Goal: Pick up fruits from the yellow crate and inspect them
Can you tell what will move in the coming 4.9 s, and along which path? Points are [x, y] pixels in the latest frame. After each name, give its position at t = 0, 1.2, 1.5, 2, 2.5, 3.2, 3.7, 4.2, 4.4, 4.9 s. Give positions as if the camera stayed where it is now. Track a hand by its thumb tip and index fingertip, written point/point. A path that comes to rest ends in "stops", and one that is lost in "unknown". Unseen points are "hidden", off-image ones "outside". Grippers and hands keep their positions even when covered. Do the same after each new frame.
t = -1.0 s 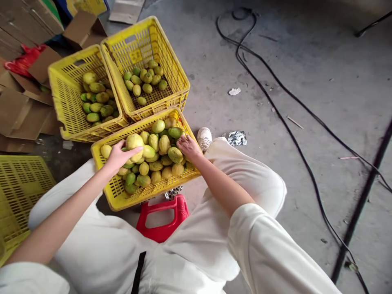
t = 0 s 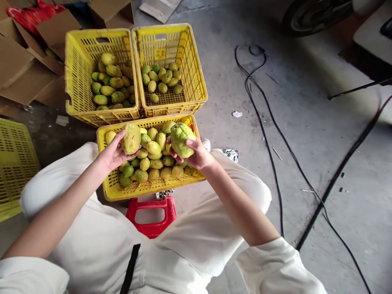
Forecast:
bumpy yellow lemon: [132, 138] [130, 136] [130, 136] [128, 139] [133, 144] [130, 134] [126, 132] [130, 133] [132, 135] [128, 133]
bumpy green lemon: [183, 140] [188, 133] [187, 132] [184, 131] [182, 130] [184, 131] [179, 131] [187, 128] [180, 126] [189, 122]
right hand: [183, 137]/[168, 126] [194, 120]/[182, 127] [192, 121]/[180, 126] [188, 121]/[181, 126] [185, 123]/[186, 125] [180, 126]/[183, 126] [175, 135]/[180, 123] [186, 123]/[186, 124] [184, 122]/[186, 125] [194, 118]/[191, 120]

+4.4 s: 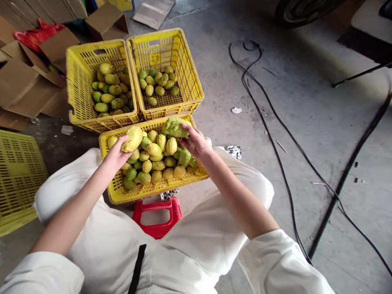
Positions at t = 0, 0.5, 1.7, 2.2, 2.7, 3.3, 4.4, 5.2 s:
bumpy green lemon: [176, 127] [184, 123] [185, 124] [179, 125] [194, 129] [186, 126] [179, 134] [175, 133]
right hand: [180, 123]/[182, 126] [189, 118]/[186, 120] [190, 115]/[183, 121] [182, 120]/[183, 123] [200, 112]/[190, 117] [196, 115]/[185, 119] [182, 128]/[179, 124] [179, 128]/[176, 127]

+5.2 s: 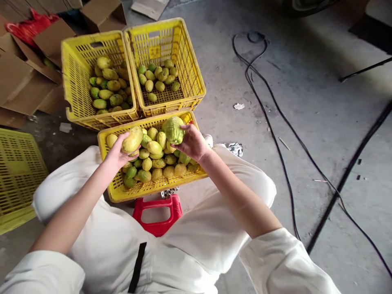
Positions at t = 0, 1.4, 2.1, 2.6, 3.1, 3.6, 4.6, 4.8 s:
bumpy green lemon: [175, 131] [179, 127] [179, 123] [179, 124] [188, 126] [185, 120] [192, 126] [189, 123]
left hand: [129, 133]/[130, 135] [136, 139]/[130, 139] [135, 136]/[129, 139] [134, 136]/[129, 138] [132, 134]/[127, 137] [131, 134]/[127, 140] [142, 142]/[138, 141] [141, 141]/[136, 139]
right hand: [179, 125]/[176, 124] [180, 122]/[179, 121] [183, 117]/[177, 116] [182, 116]/[177, 119] [191, 109]/[183, 119] [186, 113]/[183, 116] [193, 110]/[186, 115] [197, 108]/[184, 114]

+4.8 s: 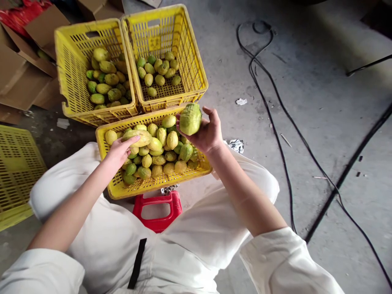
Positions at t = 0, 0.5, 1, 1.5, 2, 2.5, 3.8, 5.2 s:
bumpy yellow lemon: [138, 138] [135, 134] [134, 134] [138, 135] [136, 134] [136, 135] [137, 129] [136, 128]
bumpy green lemon: [190, 118] [185, 120] [187, 121] [185, 122] [180, 123] [179, 126] [180, 124] [177, 125]
left hand: [141, 137]/[136, 135] [134, 132]/[129, 132] [131, 133]/[129, 131] [132, 134]/[130, 132] [130, 131]/[130, 126] [134, 133]/[132, 129] [128, 128]/[131, 125] [128, 131]/[128, 126]
right hand: [200, 103]/[186, 109] [192, 107]/[183, 111] [187, 111]/[182, 113] [184, 113]/[180, 114] [183, 117]/[179, 114] [181, 118]/[178, 115] [180, 114]/[176, 116] [179, 119]/[179, 115]

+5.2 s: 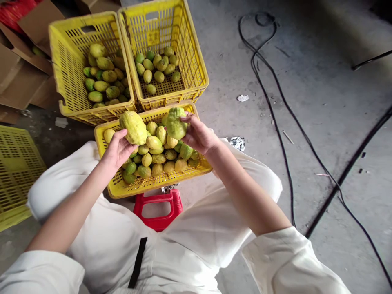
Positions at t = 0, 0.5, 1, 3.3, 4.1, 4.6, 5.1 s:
bumpy yellow lemon: [134, 127] [135, 128] [139, 136] [85, 72] stops
bumpy green lemon: [177, 123] [177, 125] [176, 131] hidden hidden hidden hidden
left hand: [126, 130]/[126, 125] [127, 131]/[127, 126] [132, 133]/[132, 132] unknown
right hand: [178, 117]/[178, 113] [179, 114]/[172, 115] [173, 125]/[176, 124] [185, 111]/[178, 118] [187, 114]/[179, 119] [183, 135]/[182, 128] [180, 134]/[181, 123]

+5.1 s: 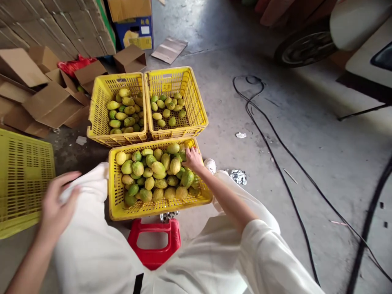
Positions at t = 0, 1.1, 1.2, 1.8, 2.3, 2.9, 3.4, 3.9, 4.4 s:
round yellow-green lemon: hidden [173, 152] [168, 155] [141, 160] [129, 159] [135, 156] [159, 173] [155, 181] [152, 183]
oblong pale green lemon: [183, 155] [222, 148] [216, 150] [187, 161] [175, 161] [183, 155] [178, 144] [173, 148] [178, 146]
right hand: [184, 162]/[185, 153] [223, 133]/[221, 138] [220, 133]/[215, 138] [187, 150]/[177, 152] [182, 150]/[168, 151] [189, 144]/[177, 146] [167, 146]/[181, 137] [169, 143]/[176, 142] [174, 141]/[180, 143]

